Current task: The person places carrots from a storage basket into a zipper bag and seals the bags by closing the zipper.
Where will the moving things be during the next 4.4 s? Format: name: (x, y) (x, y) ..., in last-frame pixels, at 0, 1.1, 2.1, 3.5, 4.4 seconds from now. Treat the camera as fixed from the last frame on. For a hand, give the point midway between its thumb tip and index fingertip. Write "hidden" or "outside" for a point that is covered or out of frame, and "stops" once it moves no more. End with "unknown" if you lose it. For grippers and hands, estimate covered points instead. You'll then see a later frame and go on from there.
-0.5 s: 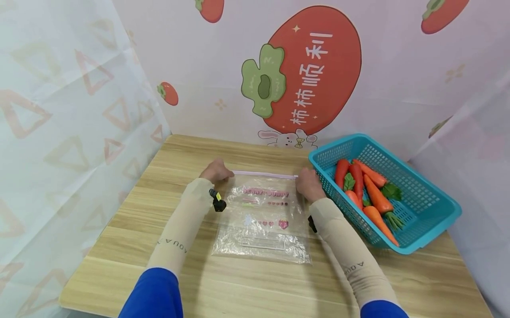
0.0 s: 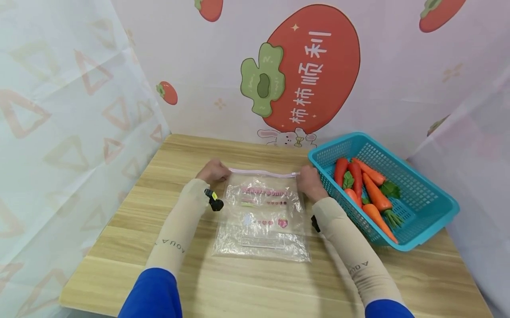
clear zipper bag with pink print: (263, 214) (255, 205) (262, 180) (261, 164) (261, 173)
left hand: (226, 177) (220, 161) (216, 139) (207, 144) (210, 162)
right hand: (300, 180) (294, 162) (307, 139) (318, 141) (320, 158)

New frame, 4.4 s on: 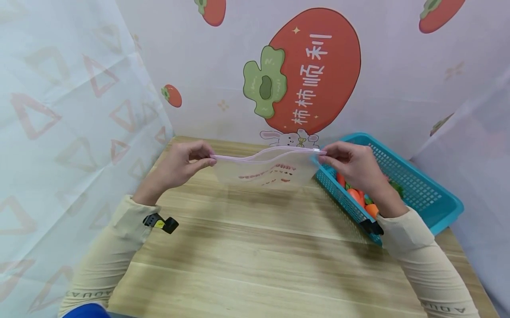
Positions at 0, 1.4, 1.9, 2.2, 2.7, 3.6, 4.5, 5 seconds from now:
clear zipper bag with pink print: (264, 172) (260, 176) (259, 178) (263, 186) (259, 198) (257, 177) (259, 185) (260, 185)
left hand: (214, 162) (240, 185) (252, 205) (262, 186) (275, 178) (245, 157) (220, 164) (228, 169)
right hand: (322, 158) (291, 170) (289, 176) (285, 176) (282, 177) (294, 177) (305, 178) (301, 173)

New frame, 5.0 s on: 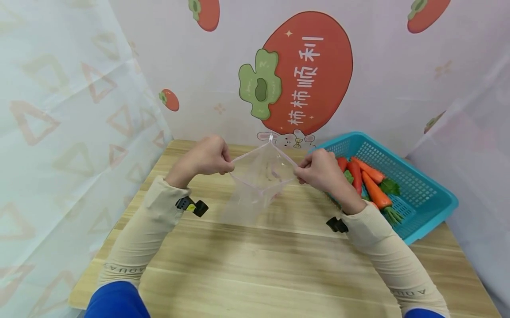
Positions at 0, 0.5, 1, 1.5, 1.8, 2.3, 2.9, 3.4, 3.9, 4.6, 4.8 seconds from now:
left hand: (224, 169) (229, 162) (221, 167) (235, 167) (248, 165) (254, 166) (252, 167) stops
right hand: (297, 172) (300, 172) (305, 177) (303, 177) (304, 171) (334, 169) (375, 185) (387, 207) (387, 225) (389, 226) (392, 222)

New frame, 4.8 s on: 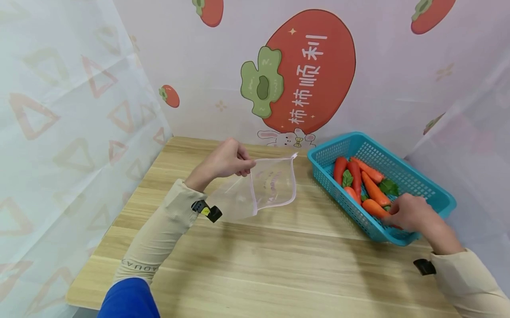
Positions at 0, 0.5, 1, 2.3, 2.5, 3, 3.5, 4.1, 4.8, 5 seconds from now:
orange carrot with short green stem: (380, 212) (384, 201) (384, 192) (372, 170) (369, 169) (359, 165) (348, 164) (332, 162) (302, 162) (296, 162)
right hand: (392, 222) (396, 204) (398, 193) (384, 172) (381, 171) (372, 167) (358, 168) (342, 166) (311, 164) (304, 162)

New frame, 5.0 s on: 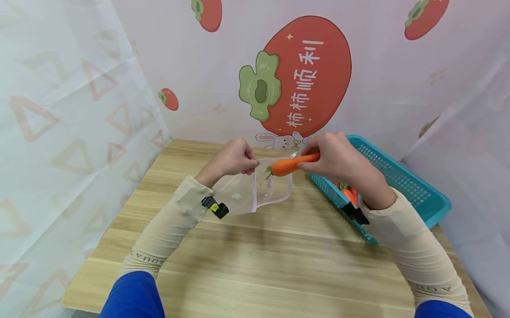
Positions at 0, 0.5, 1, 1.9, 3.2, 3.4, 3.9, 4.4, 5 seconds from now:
orange carrot with short green stem: (292, 164) (281, 166) (280, 168) (276, 171) (262, 192) stops
right hand: (301, 164) (289, 166) (288, 167) (283, 170) (296, 170) (305, 169) (324, 169) (338, 172) (346, 182)

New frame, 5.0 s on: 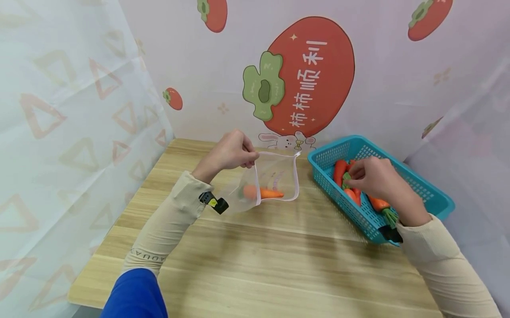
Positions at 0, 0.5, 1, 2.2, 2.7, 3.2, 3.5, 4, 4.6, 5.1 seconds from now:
orange carrot with leafy green top: (354, 197) (354, 197) (354, 197) (354, 197) (354, 197) (356, 198) (357, 199) (363, 198) (373, 193) (375, 190)
right hand: (349, 182) (354, 190) (365, 195) (366, 208) (367, 211) (365, 214) (367, 213) (374, 207) (383, 196) (388, 194)

